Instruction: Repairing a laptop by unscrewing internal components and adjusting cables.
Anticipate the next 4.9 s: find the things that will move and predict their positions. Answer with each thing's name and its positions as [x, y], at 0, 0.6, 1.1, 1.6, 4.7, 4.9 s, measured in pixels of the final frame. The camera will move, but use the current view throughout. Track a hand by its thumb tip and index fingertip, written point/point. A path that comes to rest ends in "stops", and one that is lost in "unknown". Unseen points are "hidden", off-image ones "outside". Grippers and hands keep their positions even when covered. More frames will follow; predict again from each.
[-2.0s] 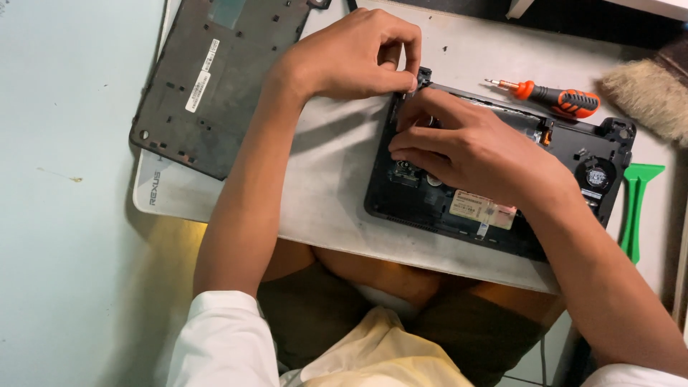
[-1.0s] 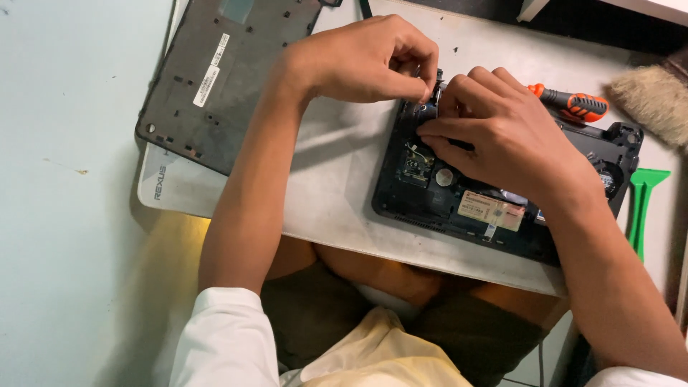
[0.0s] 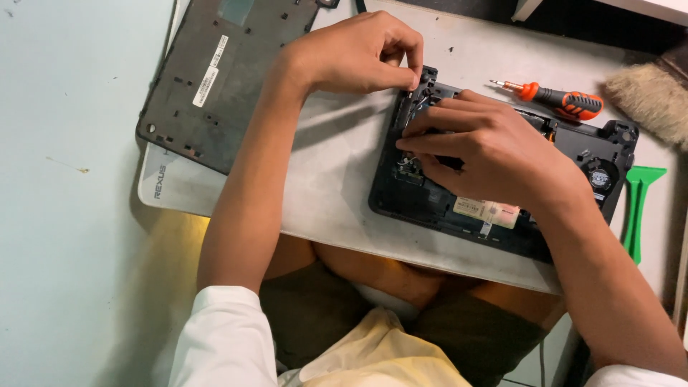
thin white laptop cable: [415, 106] [410, 111] [410, 112] [415, 113] [453, 102] [446, 114]
left hand: [409, 82]/[407, 85] [406, 83]/[405, 84] [399, 118]/[395, 108] [395, 141]/[381, 112] [421, 120]/[454, 75] [437, 99]/[455, 78]
right hand: [429, 155]/[403, 150] [430, 170]/[405, 164] [453, 141]/[416, 130] [454, 149]/[421, 136] outside/[639, 18] outside/[637, 19]

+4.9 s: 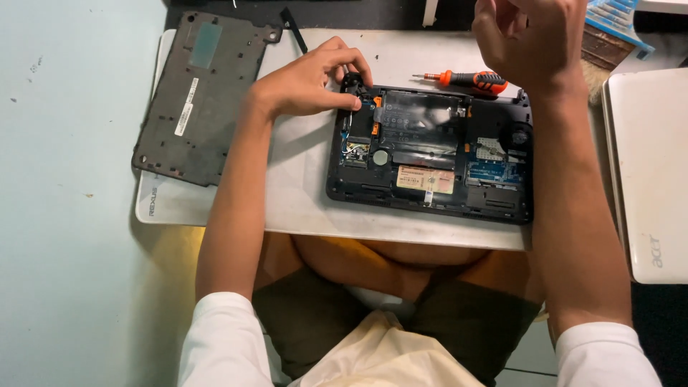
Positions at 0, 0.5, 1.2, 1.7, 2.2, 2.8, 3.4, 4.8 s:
orange and black screwdriver: [466, 80] [466, 80] [441, 63] [439, 41] [422, 61] [422, 58] [420, 60] [504, 13]
thin white laptop cable: [349, 116] [322, 120] [319, 126] stops
left hand: [354, 109]/[364, 90] [328, 103]/[330, 94] [303, 31]/[305, 35] [340, 57]/[336, 59] [362, 77]/[354, 78] [370, 60]/[368, 57] [366, 62]/[362, 61] [371, 61]/[367, 63]
right hand: outside/[491, 16] outside/[575, 1] [443, 75]/[435, 54] [444, 41]/[440, 33] [429, 61]/[420, 54] [429, 59]/[414, 47] [428, 60]/[411, 49] outside

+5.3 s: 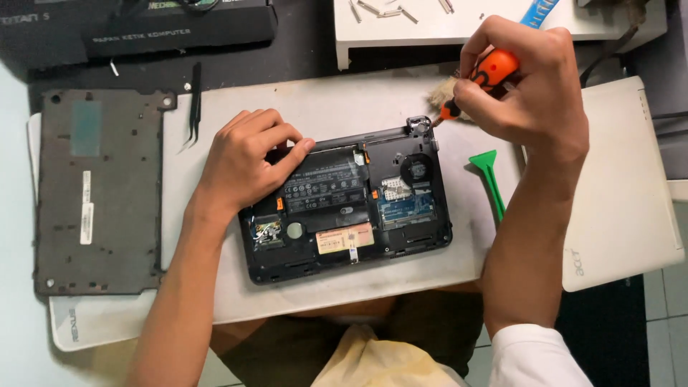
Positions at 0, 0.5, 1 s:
orange and black screwdriver: [476, 82] [465, 97] [458, 106]
right hand: [465, 89]/[473, 74] [452, 104]/[464, 88] [441, 115]/[454, 96]

